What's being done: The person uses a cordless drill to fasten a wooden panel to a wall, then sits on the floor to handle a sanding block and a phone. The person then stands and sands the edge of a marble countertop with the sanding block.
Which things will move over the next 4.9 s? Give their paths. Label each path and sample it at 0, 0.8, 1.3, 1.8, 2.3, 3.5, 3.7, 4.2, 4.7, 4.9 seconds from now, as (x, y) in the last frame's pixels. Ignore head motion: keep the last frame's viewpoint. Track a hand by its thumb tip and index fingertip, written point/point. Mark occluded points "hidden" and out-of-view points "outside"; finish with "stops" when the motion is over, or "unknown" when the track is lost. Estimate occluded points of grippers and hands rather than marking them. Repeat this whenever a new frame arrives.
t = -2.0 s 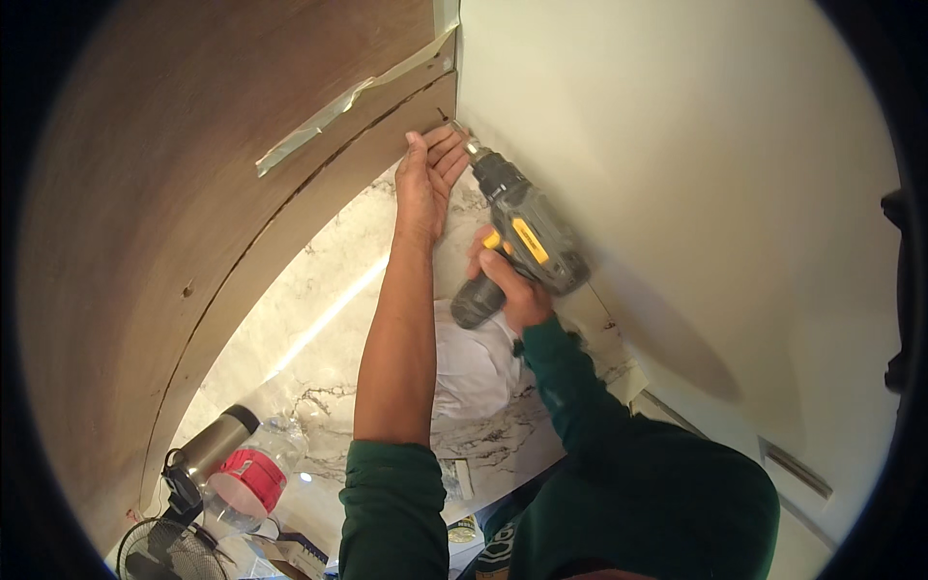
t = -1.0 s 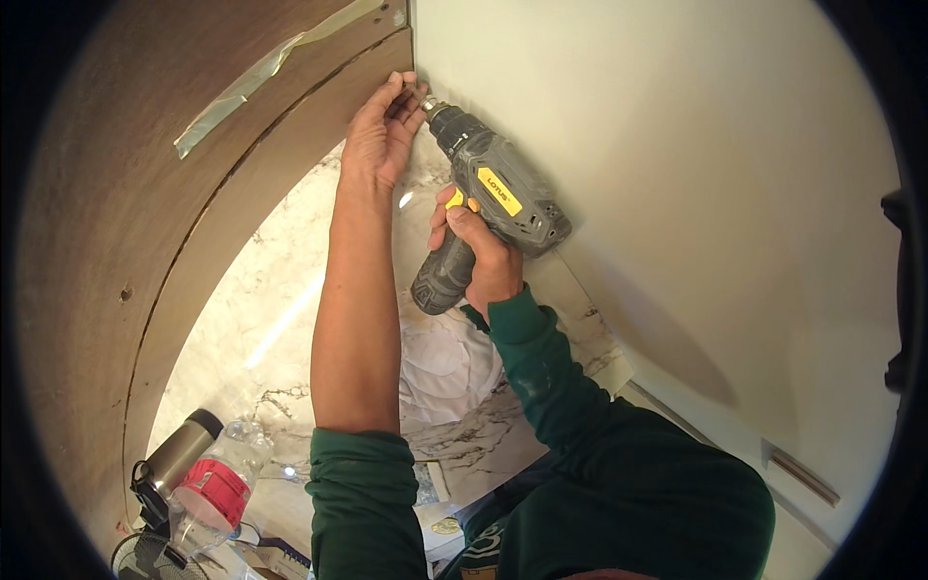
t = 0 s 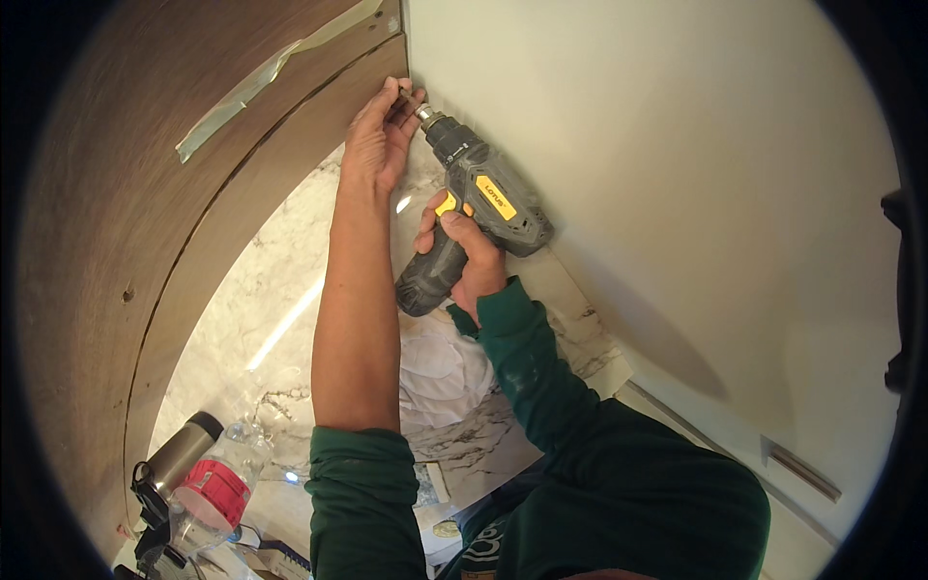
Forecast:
gray and yellow cordless drill: (476, 200) (467, 204) (457, 202) (457, 204) (463, 196) (473, 220) (508, 377) (545, 508) (500, 540) (460, 557)
left hand: (389, 81)/(403, 82) (376, 103)/(392, 112) (276, 165)/(314, 176) (276, 162)/(318, 176) (277, 164)/(319, 176) (451, 557)/(454, 525) (490, 535)/(486, 535) (513, 533)/(516, 527) (509, 529)/(512, 521) (520, 518)/(523, 509)
right hand: (448, 217)/(435, 204) (433, 217)/(423, 206) (428, 219)/(421, 205) (425, 216)/(424, 208) (434, 207)/(428, 201) (461, 212)/(429, 199) (508, 382)/(463, 371) (544, 520)/(530, 507) (529, 542)/(501, 534) (485, 555)/(452, 555)

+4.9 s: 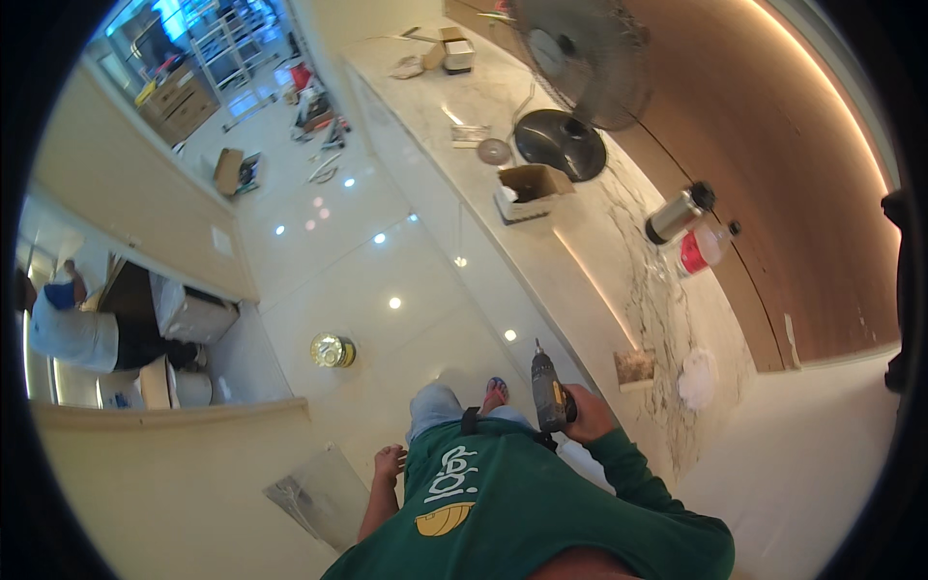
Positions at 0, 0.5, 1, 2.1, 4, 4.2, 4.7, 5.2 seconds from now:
gray and yellow cordless drill: (550, 394) (442, 324) (376, 239) (473, 79) stops
left hand: (397, 445)/(400, 448) (411, 451)/(416, 457) (315, 361)/(319, 369) (316, 294)/(324, 301) (195, 7)/outside (206, 3)/outside (227, 7)/outside unknown
right hand: (550, 418)/(561, 387) (472, 353)/(468, 320) (408, 278)/(415, 249) (485, 107)/(500, 92) (213, 2)/outside (215, 2)/outside outside (328, 302)/(326, 307)

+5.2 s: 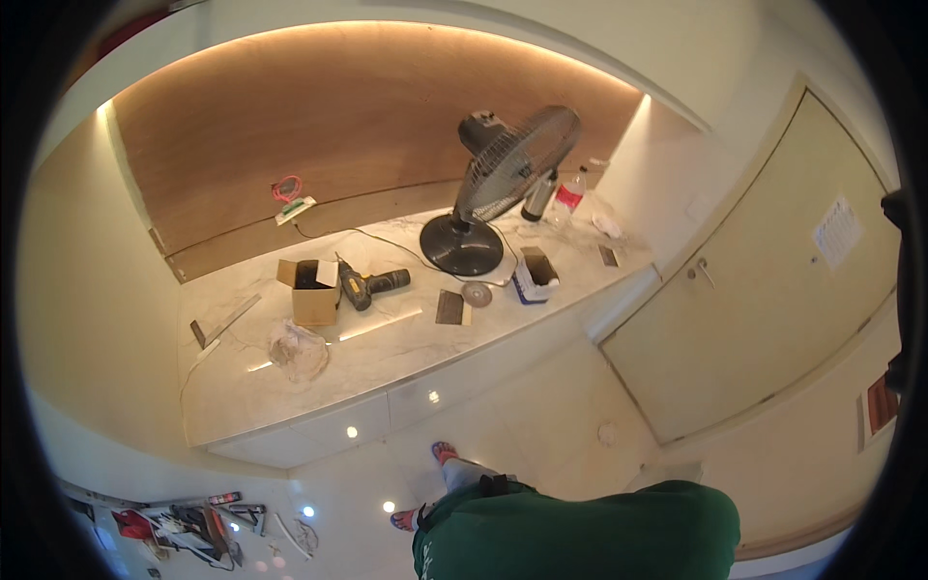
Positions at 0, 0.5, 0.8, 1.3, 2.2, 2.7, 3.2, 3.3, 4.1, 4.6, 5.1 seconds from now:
round abrasive disc: (476, 294) (476, 294) (475, 297) (439, 317) (524, 362) (574, 336) (581, 341) (576, 351) (604, 346) (587, 437) (581, 474)
wide metal scraper with pale grip: (452, 307) (452, 307) (452, 307) (452, 307) (527, 397) (582, 359) (606, 265) (605, 259) (593, 302) (565, 420) (600, 483)
wide metal scraper with pale grip: (608, 255) (608, 255) (608, 255) (608, 255) (608, 255) (608, 255) (608, 255) (608, 255) (594, 306) (561, 430) (600, 489)
right hand: (534, 495)/(536, 498) (480, 337)/(486, 323) (469, 310)/(480, 296) (433, 326)/(441, 311) (504, 380)/(504, 364) (557, 357)/(550, 350) (604, 272)/(608, 274) (603, 262)/(610, 266) (590, 297)/(585, 302) (555, 336)/(541, 321) (534, 334)/(522, 327)

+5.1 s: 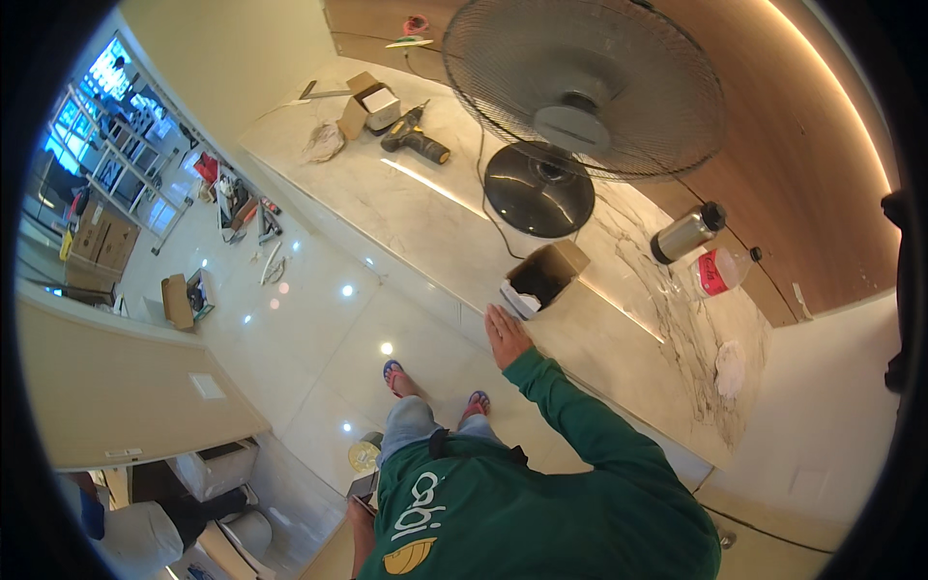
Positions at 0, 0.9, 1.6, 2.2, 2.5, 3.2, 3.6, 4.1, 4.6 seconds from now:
round abrasive disc: (343, 450) (315, 465) hidden hidden hidden (205, 365) (202, 336) (213, 343) (215, 345)
wide metal scraper with pale grip: (364, 487) (304, 442) (310, 436) hidden hidden (209, 346) (211, 319) (220, 325) (222, 327)
wide metal scraper with pale grip: (362, 490) (298, 442) (304, 434) hidden hidden (203, 339) (205, 311) (214, 318) (216, 320)
left hand: (348, 489)/(359, 491) (296, 454)/(302, 453) (302, 449)/(308, 447) (297, 418)/(303, 416) (267, 398)/(271, 397) (200, 353)/(203, 353) (200, 324)/(203, 325) (209, 331)/(212, 333) (214, 333)/(216, 334)
right hand: (495, 336)/(487, 313) (388, 241)/(391, 227) (321, 199)/(323, 187) (280, 171)/(284, 160) (271, 161)/(276, 151) (260, 159)/(267, 153) (253, 158)/(260, 152) (249, 156)/(257, 150) (258, 152)/(262, 135)

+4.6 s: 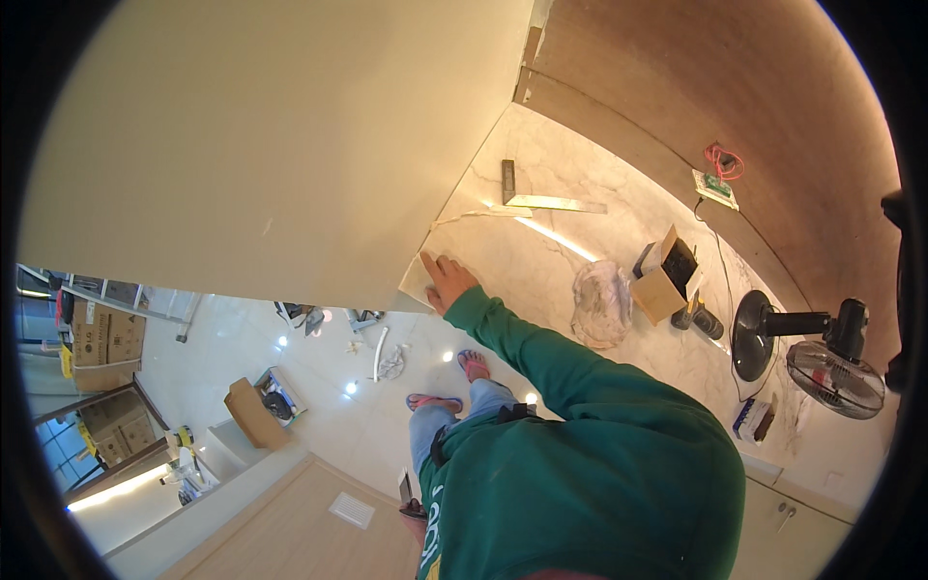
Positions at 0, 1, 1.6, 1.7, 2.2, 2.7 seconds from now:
round abrasive disc: (413, 512) hidden (314, 496) (299, 481) (287, 417) (311, 397)
wide metal scraper with pale grip: (406, 487) hidden (304, 465) (297, 446) (325, 383) (318, 387)
wide metal scraper with pale grip: (406, 490) hidden (304, 468) (296, 449) (326, 387) (318, 389)
left hand: (404, 499)/(403, 498) (388, 498)/(392, 498) (300, 477)/(306, 480) (287, 457)/(292, 464) (265, 407)/(280, 405) (293, 397)/(293, 395)
right hand: (430, 291)/(426, 258) (381, 360)/(382, 320) (341, 425)/(345, 422) (317, 419)/(324, 412) (323, 372)/(323, 358) (315, 391)/(321, 371)

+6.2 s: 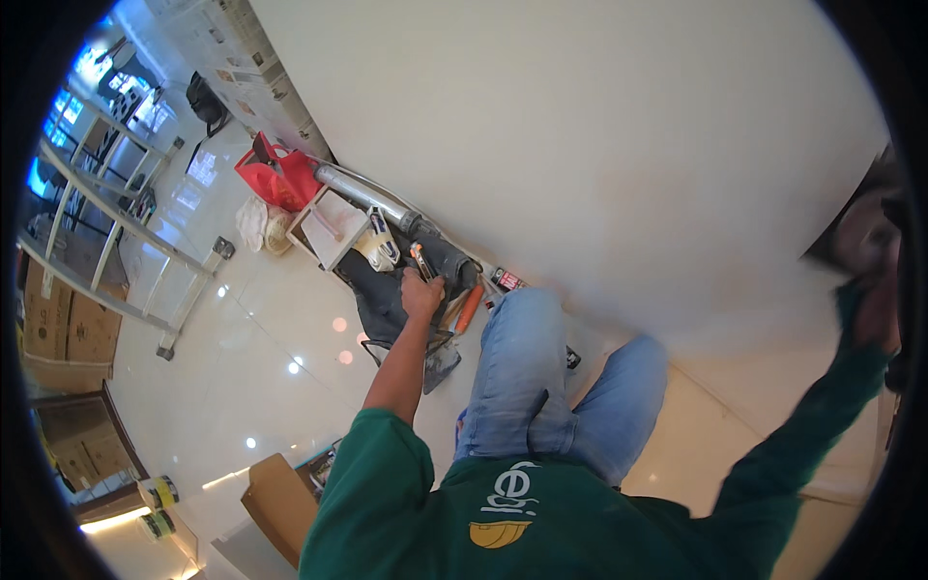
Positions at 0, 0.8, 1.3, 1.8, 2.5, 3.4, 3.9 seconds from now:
round abrasive disc: (867, 232) (560, 378) (616, 393) (509, 355) hidden hidden hidden
wide metal scraper with pale grip: (841, 239) (550, 391) (606, 410) (515, 382) hidden hidden hidden
wide metal scraper with pale grip: (841, 242) (549, 395) (606, 415) (518, 386) hidden hidden hidden
dark gray fabric tool bag: (399, 290) (399, 290) (412, 289) (416, 297) (408, 295) (407, 287) (407, 287)
left hand: (442, 275)/(417, 273) (498, 366)/(493, 352) (361, 275)/(363, 285) (365, 282)/(371, 288) (392, 326)/(375, 303) (466, 376)/(467, 357) (395, 404)/(389, 402)

